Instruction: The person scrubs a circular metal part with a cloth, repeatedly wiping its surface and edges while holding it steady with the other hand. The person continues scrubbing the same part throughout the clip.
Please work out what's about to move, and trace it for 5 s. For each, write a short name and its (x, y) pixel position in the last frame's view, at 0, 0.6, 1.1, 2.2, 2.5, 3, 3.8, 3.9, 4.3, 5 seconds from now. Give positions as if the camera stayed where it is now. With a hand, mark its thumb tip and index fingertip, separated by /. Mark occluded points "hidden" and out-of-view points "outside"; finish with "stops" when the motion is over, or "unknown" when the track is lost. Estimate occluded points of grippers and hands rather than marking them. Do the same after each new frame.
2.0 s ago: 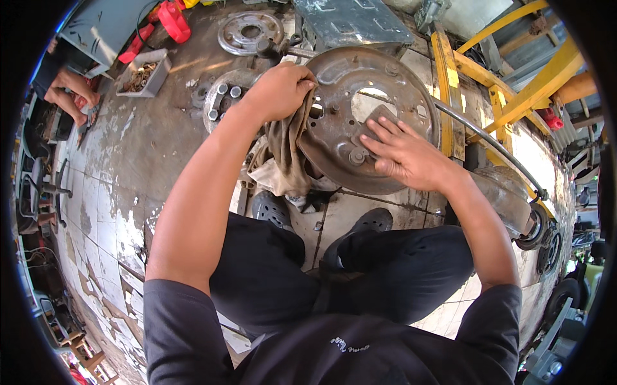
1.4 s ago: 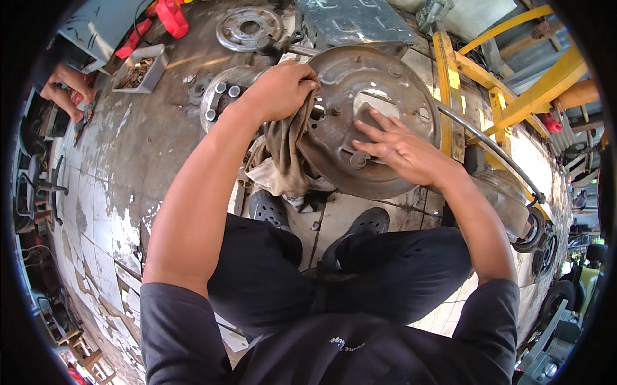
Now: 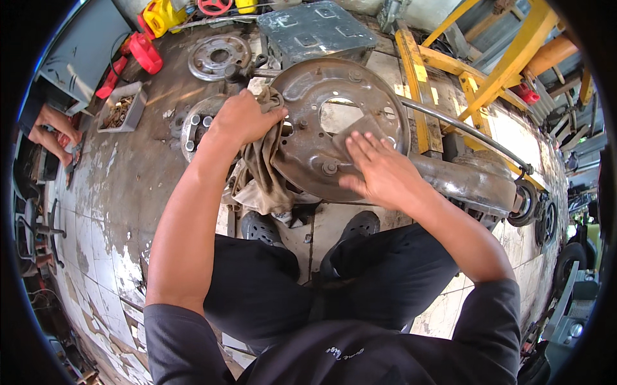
brown sandpaper piece: (358, 138) (362, 133) (342, 124) (322, 126) (325, 123) (342, 119) (335, 133) (330, 132) (327, 126) (330, 131)
dirty brown rag: (263, 159) (266, 160) (265, 162) (246, 151) (248, 147) stops
left hand: (280, 111)/(250, 103) (266, 93)/(256, 96) (272, 85)/(261, 87) (234, 93)/(223, 89) (237, 89)/(224, 84) stops
right hand: (342, 180)/(353, 139) (346, 166)/(355, 131) (334, 172)/(332, 135) (336, 159)/(315, 127) (320, 154)/(309, 122) (334, 117)/(338, 116) (348, 147)/(322, 123) (342, 151)/(317, 122) (334, 153)/(310, 124) (333, 149)/(310, 126)

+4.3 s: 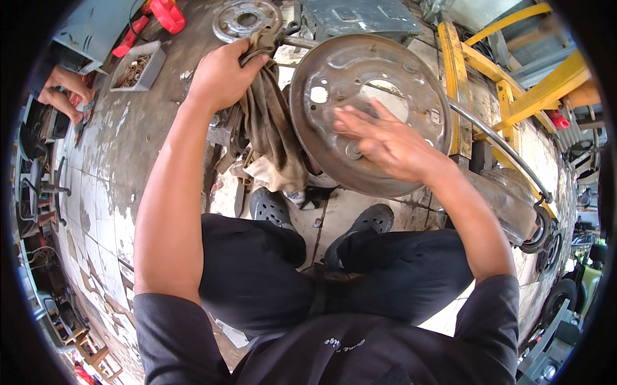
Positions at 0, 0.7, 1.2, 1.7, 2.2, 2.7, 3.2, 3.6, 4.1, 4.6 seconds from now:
brown sandpaper piece: (360, 114) (362, 120) (354, 115) (373, 122) (352, 111) (376, 131) (372, 124) (360, 115) (373, 129) (356, 113)
right hand: (364, 148)/(339, 107) (364, 142)/(339, 109) (366, 137)/(336, 110) (374, 136)/(344, 113) (359, 134)/(329, 102) (375, 156)/(357, 114) (372, 149)/(357, 105) (373, 148)/(354, 108) (385, 152)/(364, 120) (372, 139)/(353, 106)

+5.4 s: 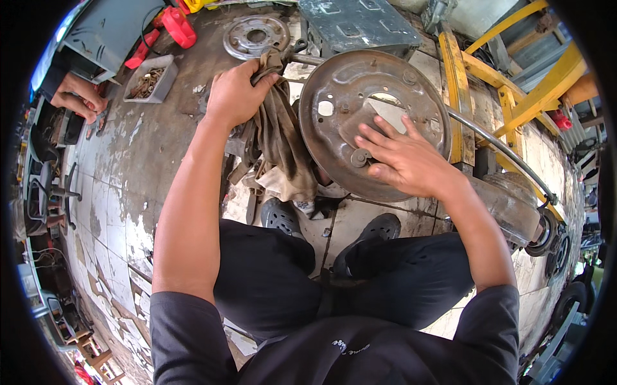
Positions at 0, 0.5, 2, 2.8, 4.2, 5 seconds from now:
brown sandpaper piece: (364, 128) (366, 131) (370, 115) (366, 92) (374, 84) (349, 92)
left hand: (277, 74)/(262, 71) (281, 74)/(266, 66) (279, 74)/(266, 65) (281, 78)/(268, 65) (277, 77)/(257, 44) (283, 78)/(267, 71)
right hand: (369, 174)/(362, 139) (382, 154)/(362, 143) (357, 153)/(361, 116) (358, 119)/(361, 96) (365, 110)/(365, 90) (355, 103)/(345, 87)

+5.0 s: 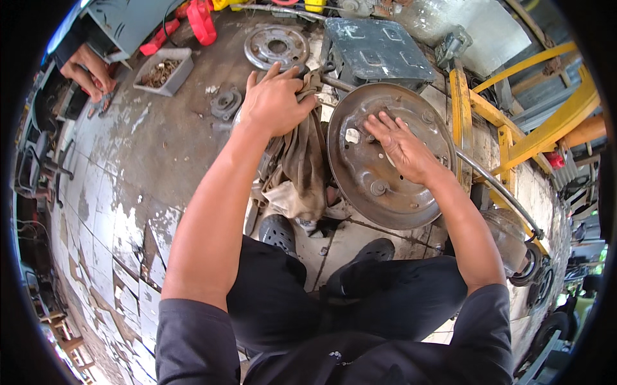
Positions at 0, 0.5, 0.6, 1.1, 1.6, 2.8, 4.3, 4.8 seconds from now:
brown sandpaper piece: (373, 121) (364, 110) (370, 119) (375, 99) (375, 97) hidden (410, 110) (423, 105)
right hand: (380, 134)/(368, 115) (373, 136)/(362, 112) (379, 142)/(367, 118) (369, 124)/(366, 102) (358, 124)/(366, 101) unknown

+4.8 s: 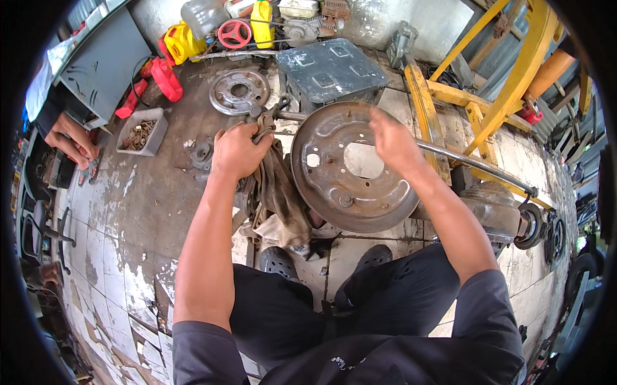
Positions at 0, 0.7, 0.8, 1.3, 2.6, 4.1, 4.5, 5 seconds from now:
brown sandpaper piece: (376, 114) (367, 115) (367, 113) (365, 115) (365, 113) (366, 126) (370, 117) (354, 125)
right hand: (372, 127)/(374, 114) (340, 137)/(361, 112) (339, 136)/(361, 110) (336, 138)/(360, 111) (339, 135)/(359, 110) (337, 141)/(361, 116) (339, 138)/(361, 112) (344, 164)/(338, 130)

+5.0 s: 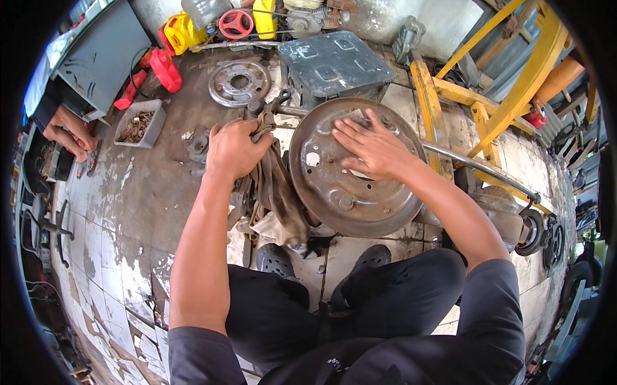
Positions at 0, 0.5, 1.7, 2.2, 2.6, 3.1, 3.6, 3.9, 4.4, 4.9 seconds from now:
brown sandpaper piece: (354, 123) (340, 122) (322, 118) (321, 119) (322, 125) (318, 119) (322, 119) (311, 131) (349, 133) (345, 142)
right hand: (343, 164)/(337, 128) (322, 147)/(331, 117) (316, 139)/(325, 113) (321, 141)/(329, 115) (321, 144)/(330, 115) (316, 153)/(327, 118) (311, 158)/(323, 122) (309, 156)/(322, 123) (332, 154)/(345, 124) (333, 160)/(337, 132)

